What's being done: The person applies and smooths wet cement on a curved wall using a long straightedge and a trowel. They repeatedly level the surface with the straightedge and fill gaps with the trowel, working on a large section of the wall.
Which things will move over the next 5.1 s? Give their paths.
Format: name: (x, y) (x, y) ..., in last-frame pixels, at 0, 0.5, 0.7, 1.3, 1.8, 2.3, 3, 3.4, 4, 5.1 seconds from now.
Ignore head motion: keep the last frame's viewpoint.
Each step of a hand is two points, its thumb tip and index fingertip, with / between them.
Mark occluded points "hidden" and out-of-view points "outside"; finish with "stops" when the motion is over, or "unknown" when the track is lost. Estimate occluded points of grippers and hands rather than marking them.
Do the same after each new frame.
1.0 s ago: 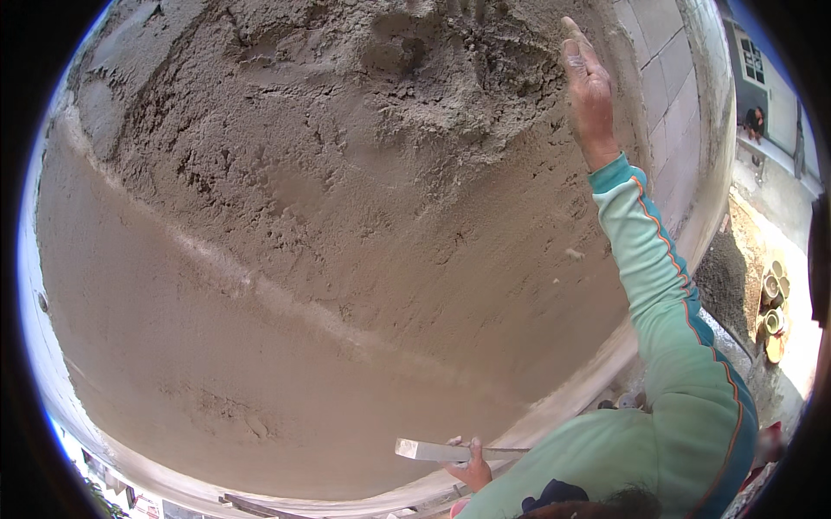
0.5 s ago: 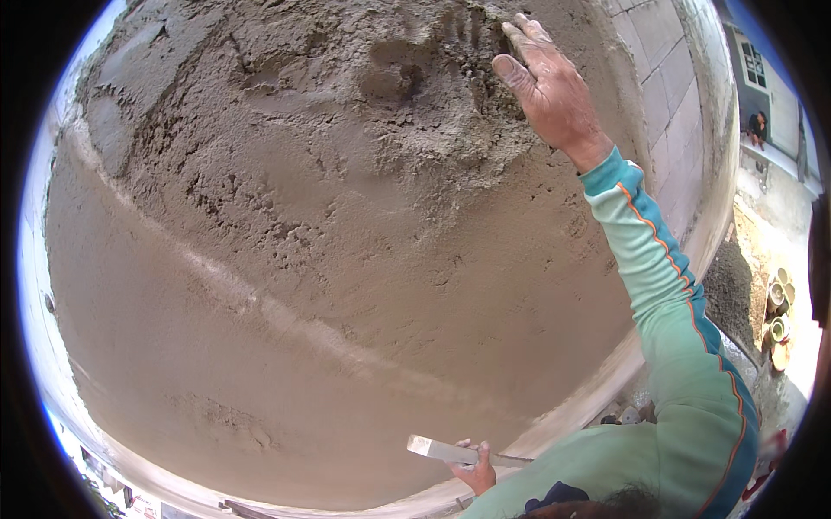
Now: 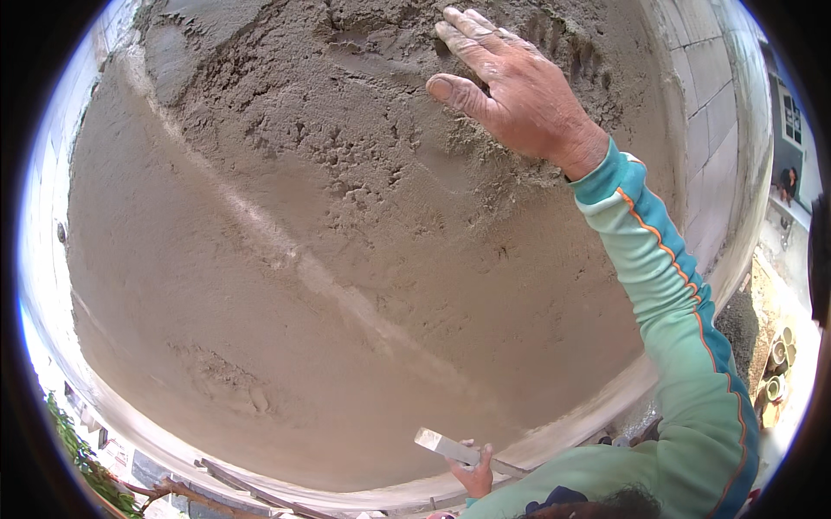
long metal straightedge: (465, 454) (452, 462) (453, 461) (472, 447) (473, 448) (476, 447) (463, 427) (510, 397) (536, 296) (435, 113)
left hand: (490, 447)/(461, 444) (477, 453)/(454, 450) (477, 454)/(453, 451) (500, 441)/(475, 434) (498, 441)/(477, 434) (503, 440)/(482, 433) (490, 420)/(462, 404) (376, 418)/(367, 390) (400, 405)/(363, 402) (338, 246)/(315, 226)
right hand: (436, 105)/(443, 29) (506, 218)/(556, 155) (481, 210)/(518, 154) (427, 183)/(454, 110) (476, 198)/(499, 128) (555, 145)/(584, 106) (613, 329)/(620, 318) (641, 355)/(616, 360) (600, 235)/(616, 231) outside

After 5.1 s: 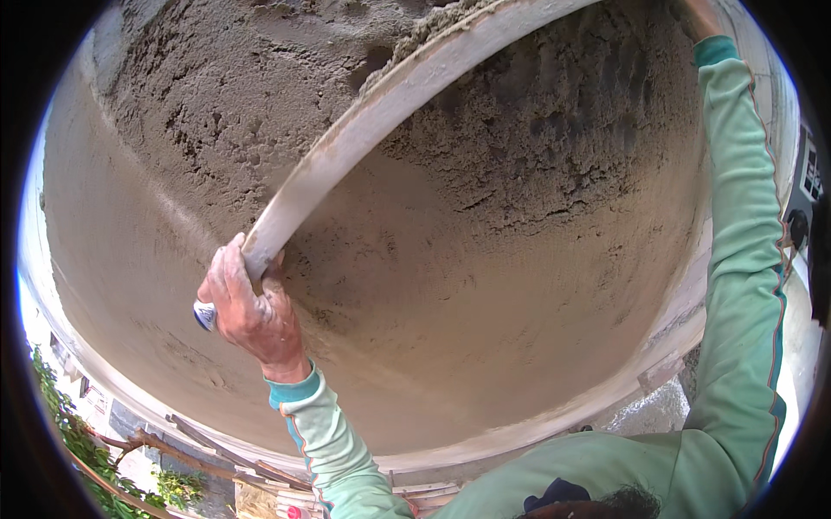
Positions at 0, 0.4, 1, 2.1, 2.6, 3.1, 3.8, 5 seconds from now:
long metal straightedge: (396, 97) (174, 26) (522, 321) (558, 391) (453, 427) (430, 439) (447, 424) (280, 6)
left hand: (270, 254)/(239, 235) (162, 43)/(138, 28) (314, 389)/(256, 390) (572, 407)/(550, 381) (487, 426)/(468, 413) (458, 434)/(441, 426) (412, 452)/(406, 417) (155, 221)/(122, 206)

